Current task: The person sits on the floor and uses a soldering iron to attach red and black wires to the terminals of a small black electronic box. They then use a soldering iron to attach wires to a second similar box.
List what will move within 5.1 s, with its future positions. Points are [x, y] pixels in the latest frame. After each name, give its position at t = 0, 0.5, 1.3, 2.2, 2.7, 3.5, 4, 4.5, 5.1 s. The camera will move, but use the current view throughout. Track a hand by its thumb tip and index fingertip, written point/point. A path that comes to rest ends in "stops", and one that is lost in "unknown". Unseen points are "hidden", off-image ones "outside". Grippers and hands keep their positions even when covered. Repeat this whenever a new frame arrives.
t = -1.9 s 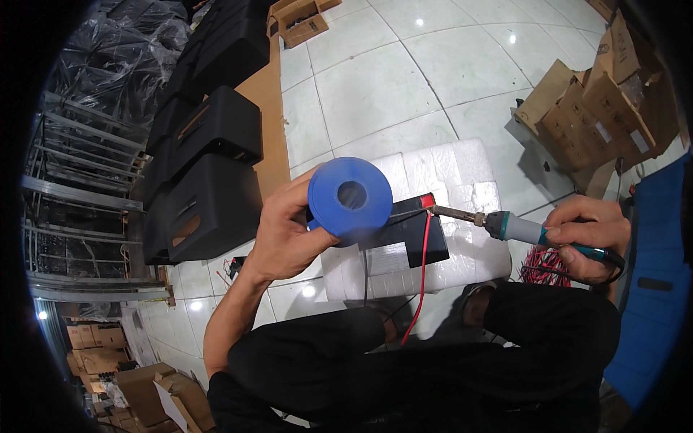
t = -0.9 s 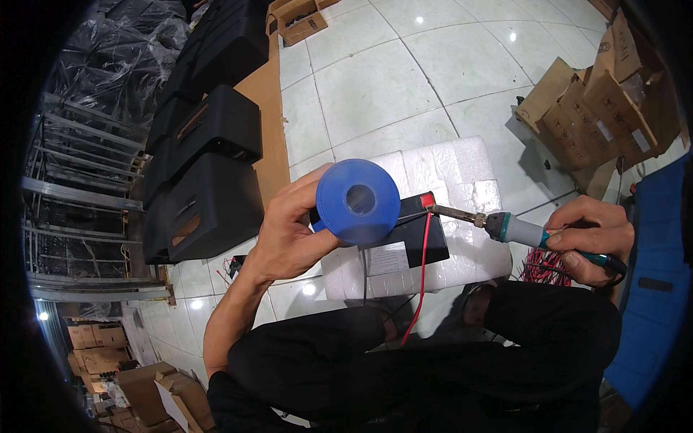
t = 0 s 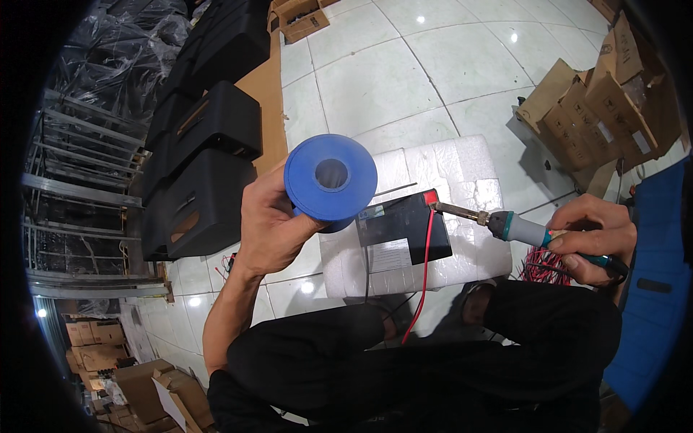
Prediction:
blue solder spool: [330, 181] [330, 182] [331, 183] [321, 180] [293, 180] [281, 206] [301, 221] [305, 225] [307, 225]
teal and grey soldering iron: [524, 229] [524, 229] [524, 229] [531, 212] [555, 168] [484, 182] [470, 206] [468, 210] [467, 216]
left hand: [339, 213]/[336, 177] [336, 213]/[335, 178] [337, 218]/[334, 183] [333, 210]/[326, 177] [309, 203]/[300, 172] [294, 228]/[286, 190] [309, 250]/[302, 206] [313, 255]/[306, 211] [315, 255]/[309, 214]
right hand: [565, 258]/[552, 249] [565, 255]/[553, 249] [567, 255]/[552, 251] [572, 247]/[557, 232] [607, 196]/[580, 169] [547, 173]/[507, 169] [525, 201]/[494, 193] [522, 204]/[492, 197] [520, 219]/[491, 207]

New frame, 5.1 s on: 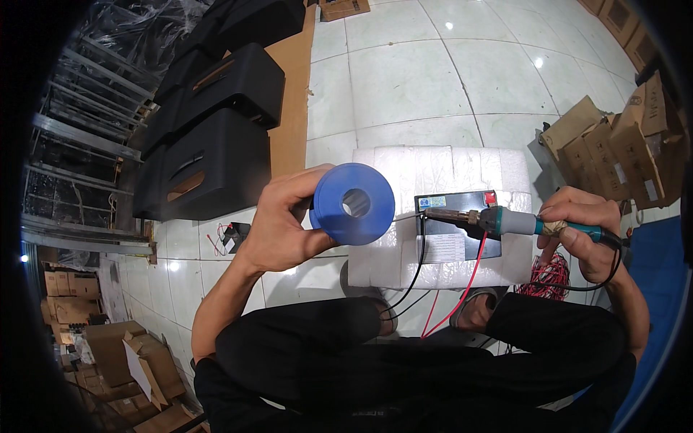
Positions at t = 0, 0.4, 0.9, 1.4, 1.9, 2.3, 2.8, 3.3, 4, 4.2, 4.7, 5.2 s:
blue solder spool: [353, 204] [356, 204] [318, 171] [338, 192] [354, 209] [361, 209] [360, 207] [360, 207] [361, 208] [361, 207] [364, 206] [331, 188]
left hand: [355, 237]/[359, 192] [358, 235]/[361, 191] [331, 201]/[320, 149] [345, 224]/[340, 174] [354, 239]/[359, 192] [358, 237]/[367, 193] [356, 235]/[365, 191] [358, 234]/[366, 191] [358, 234]/[367, 189] [358, 234]/[368, 187] [358, 233]/[369, 192] [344, 221]/[336, 166]
right hand: [563, 232]/[538, 218] [562, 235]/[539, 220] [560, 237]/[540, 222] [560, 249]/[540, 235] [560, 245]/[540, 232] [560, 244]/[541, 227] [561, 242]/[541, 224] [561, 238]/[541, 222] [560, 248]/[541, 230] [560, 247]/[541, 229] [560, 248]/[540, 229] [556, 250]/[540, 234]

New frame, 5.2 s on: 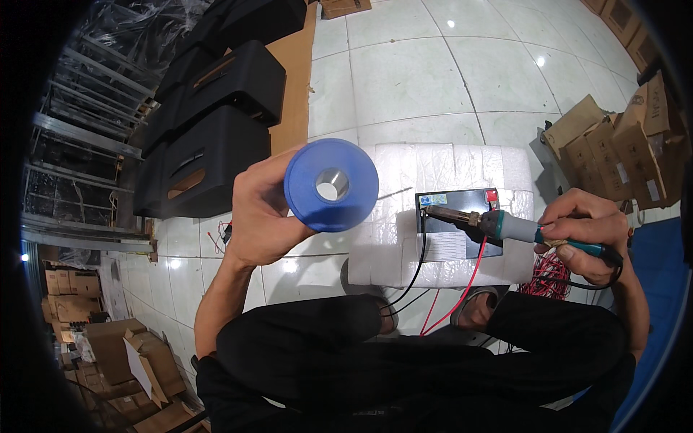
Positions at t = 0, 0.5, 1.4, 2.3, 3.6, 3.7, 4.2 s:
blue solder spool: [331, 185] [328, 178] [330, 179] [333, 179] [288, 183] [299, 215] hidden
teal and grey soldering iron: [518, 228] [517, 231] [517, 232] [518, 232] [624, 125] [639, 146] [609, 248]
left hand: [344, 219]/[336, 163] [340, 215]/[329, 154] [341, 217]/[331, 157] [342, 219]/[335, 159] [276, 166]/[283, 162] [294, 204]/[296, 204] [310, 246]/[308, 247]
right hand: [558, 250]/[542, 234] [556, 254]/[541, 239] [557, 256]/[542, 242] [557, 256]/[542, 245] [656, 165]/[642, 138] [663, 188]/[651, 159] [623, 263]/[614, 250]

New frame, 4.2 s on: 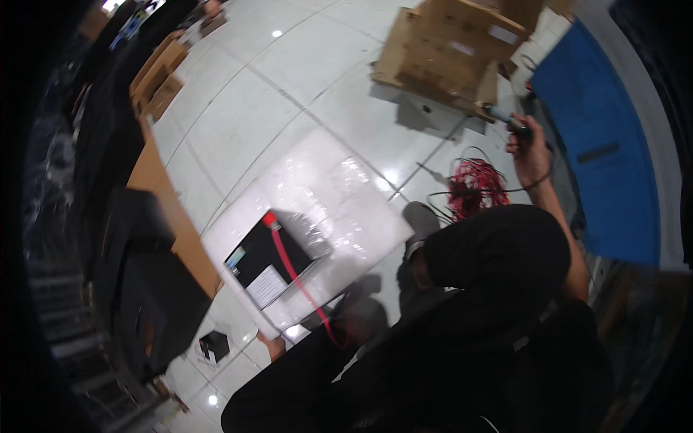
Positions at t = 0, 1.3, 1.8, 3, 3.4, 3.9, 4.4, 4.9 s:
teal and grey soldering iron: [506, 119] [485, 131] [471, 156] [471, 156] [471, 156] [471, 156] [471, 156] hidden
black battery with red and black wires: [271, 260] [271, 260] [271, 260] [276, 256] [280, 250] [280, 249] [275, 255] [277, 254]
left hand: [270, 313]/[270, 315] [225, 351]/[225, 349] [251, 333]/[252, 325] [300, 284]/[235, 223] [307, 276]/[253, 226] [304, 274]/[254, 232] [268, 299]/[236, 291] [290, 304]/[286, 328]
right hand: [530, 120]/[512, 116] [490, 135]/[488, 123] [457, 90]/[459, 107] [320, 273]/[350, 275] [324, 275]/[352, 274] [331, 269]/[350, 269] [304, 247]/[354, 241] [324, 268]/[341, 227]

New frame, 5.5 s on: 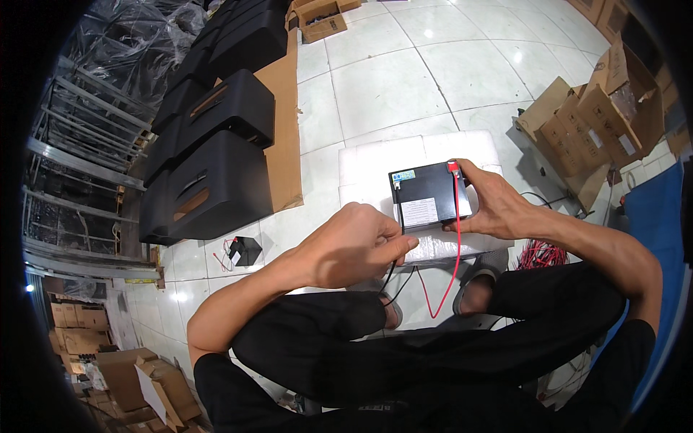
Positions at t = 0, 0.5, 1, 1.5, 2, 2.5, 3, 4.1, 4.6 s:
black battery with red and black wires: [429, 197] [428, 196] [418, 190] [423, 169] [343, 56] [233, 116] [259, 128] [218, 316] [237, 294]
left hand: [414, 242]/[387, 264] [419, 245]/[391, 269] [383, 239]/[371, 179] [418, 214]/[401, 162] [363, 105]/[311, 77] [245, 143]/[206, 130] [267, 147]/[228, 128] [233, 314]/[218, 323] [248, 292]/[235, 300]
right hand: [450, 231]/[449, 174] [450, 230]/[449, 173] [451, 223]/[447, 170] [470, 218]/[459, 177] [451, 300]/[402, 254] [538, 132]/[538, 163] [574, 145]/[575, 166] [487, 198]/[483, 176] [491, 186]/[493, 171]

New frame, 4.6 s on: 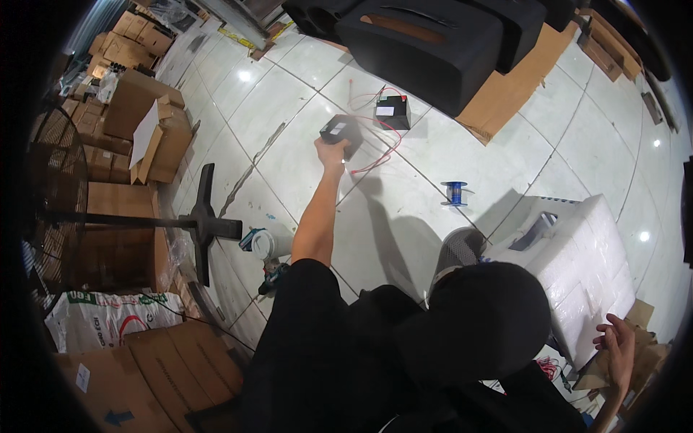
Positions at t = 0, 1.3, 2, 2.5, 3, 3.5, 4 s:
black battery with red and black wires: [341, 134] [381, 135] stops
left hand: [350, 142]/[327, 135] [573, 384]/[608, 365] [592, 373]/[614, 360] [595, 358]/[618, 346] [619, 344]/[642, 327] [656, 258]/[667, 239] [570, 296]/[595, 275]
right hand: [610, 329]/[610, 317] [609, 347]/[616, 329] [627, 351]/[629, 336] [633, 345]/[635, 333] unknown

